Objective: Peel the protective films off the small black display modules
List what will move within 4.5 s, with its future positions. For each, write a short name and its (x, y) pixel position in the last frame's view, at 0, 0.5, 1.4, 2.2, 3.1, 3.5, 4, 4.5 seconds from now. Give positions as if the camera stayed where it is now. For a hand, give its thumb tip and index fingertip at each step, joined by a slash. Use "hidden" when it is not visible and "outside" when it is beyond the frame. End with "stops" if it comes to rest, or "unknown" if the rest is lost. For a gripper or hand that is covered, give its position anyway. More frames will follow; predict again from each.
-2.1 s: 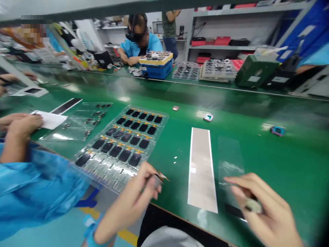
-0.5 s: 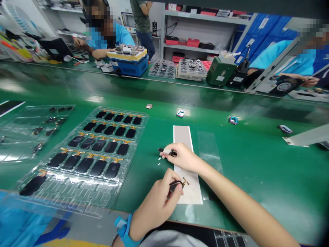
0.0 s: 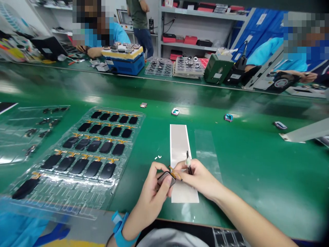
black tweezers with taped handle: (189, 165) (192, 163) (192, 167) (220, 172) (222, 169) (233, 188) stops
small black display module: (166, 178) (169, 178) (169, 178) (189, 191) (190, 190) (187, 180) stops
left hand: (169, 175)/(167, 176) (173, 176)/(170, 176) (172, 174)/(170, 176) (190, 193)/(196, 188) (190, 191)/(197, 185) (183, 172)/(185, 174) stops
right hand: (171, 173)/(174, 181) (174, 173)/(175, 181) (175, 168)/(176, 178) (207, 169)/(208, 170) (214, 166)/(215, 167) (217, 182)/(226, 186) (213, 180)/(223, 185) (213, 179)/(223, 185)

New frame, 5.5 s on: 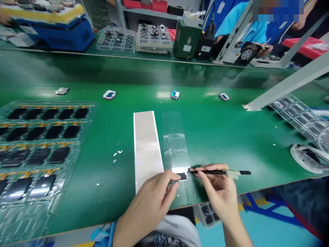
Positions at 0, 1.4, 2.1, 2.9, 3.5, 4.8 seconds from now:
black tweezers with taped handle: (219, 172) (217, 176) (221, 175) (233, 187) (230, 196) (228, 200)
small black display module: (172, 183) (177, 179) (174, 176) (177, 177) (173, 175) (174, 172)
left hand: (176, 183)/(179, 183) (181, 179)/(186, 177) (177, 179)/(183, 174) (186, 174)/(192, 173) (179, 173)/(186, 151) (176, 173)/(183, 148)
right hand: (200, 172)/(208, 169) (198, 176)/(200, 173) (202, 172)/(210, 172) (215, 180)/(230, 185) (201, 180)/(215, 186) (197, 180)/(209, 188)

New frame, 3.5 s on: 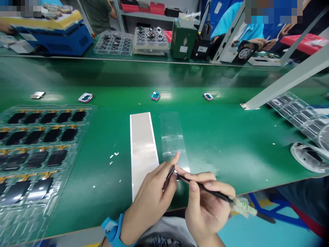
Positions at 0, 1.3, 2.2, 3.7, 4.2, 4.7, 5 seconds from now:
black tweezers with taped handle: (222, 196) (221, 201) (221, 201) hidden hidden hidden (125, 205)
small black display module: (169, 176) (170, 173) (172, 172) (110, 98) stops
small black display module: hidden hidden hidden hidden outside (70, 201) (108, 185)
left hand: (175, 174)/(181, 152) (171, 174)/(178, 149) (172, 173)/(178, 148) (39, 132)/(44, 127) outside (59, 197)/(69, 199) (115, 176)/(121, 178)

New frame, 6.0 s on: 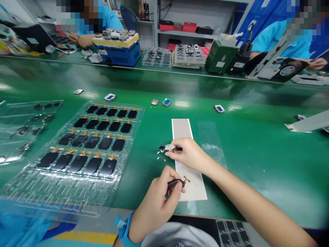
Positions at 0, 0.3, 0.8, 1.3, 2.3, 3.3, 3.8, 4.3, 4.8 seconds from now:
black tweezers with taped handle: (171, 148) (182, 145) (197, 157) (195, 157) (196, 151) (235, 165) (221, 165) (242, 183) (234, 183)
small black display module: (175, 185) (167, 177) (169, 176) (170, 175) (172, 175) (192, 185) (195, 190) (187, 173) (190, 175)
left hand: (180, 181)/(180, 184) (171, 174)/(170, 175) (172, 172)/(168, 174) (173, 173)/(170, 175) (175, 173)/(172, 173) (192, 187)/(198, 182) (193, 193)/(202, 186) (188, 172)/(188, 175) (189, 167)/(190, 172)
right hand: (170, 153)/(174, 157) (168, 154)/(168, 158) (176, 175)/(177, 175) (174, 173)/(178, 176) (189, 160)/(188, 169) (219, 164)/(221, 165) (205, 164)/(204, 166) (224, 175)/(228, 177) (213, 176)/(221, 179)

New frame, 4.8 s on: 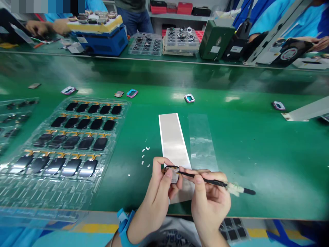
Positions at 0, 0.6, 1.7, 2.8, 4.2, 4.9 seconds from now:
black tweezers with taped handle: (217, 183) (216, 182) (255, 189) (293, 226) (274, 223) (268, 217)
small black display module: (172, 174) (172, 175) (209, 188) (200, 184) (198, 177) (197, 175)
left hand: (171, 166)/(173, 170) (170, 167)/(172, 172) (212, 191)/(214, 191) (209, 185)/(216, 174) (199, 179)/(205, 155) (197, 177)/(203, 153)
right hand: (196, 175)/(203, 178) (197, 174)/(202, 176) (231, 185)/(232, 185) (243, 201)/(266, 210) (226, 193)/(248, 204) (223, 189)/(243, 200)

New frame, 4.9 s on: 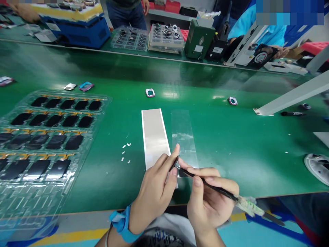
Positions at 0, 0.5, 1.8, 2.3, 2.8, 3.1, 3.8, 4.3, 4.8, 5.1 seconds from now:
black tweezers with taped handle: (227, 194) (226, 195) (238, 165) (207, 180) (170, 198) (144, 210) (147, 147) (158, 147) (163, 154) (165, 156)
small black display module: (173, 165) (173, 166) (127, 86) (99, 90) stops
small black display module: (38, 169) (38, 169) (38, 169) (38, 169) (69, 162) (125, 175) (139, 179) (129, 171) (135, 172) (136, 170)
left hand: (174, 168)/(181, 145) (175, 169)/(181, 146) (133, 88)/(129, 85) (14, 173)/(10, 171) (60, 164)/(72, 167) (130, 171)/(135, 172) (142, 175)/(145, 178) (131, 166)/(131, 167) (135, 168)/(137, 168) (137, 167)/(138, 167)
right hand: (195, 176)/(208, 183) (194, 177)/(207, 183) (205, 157)/(217, 158) unknown

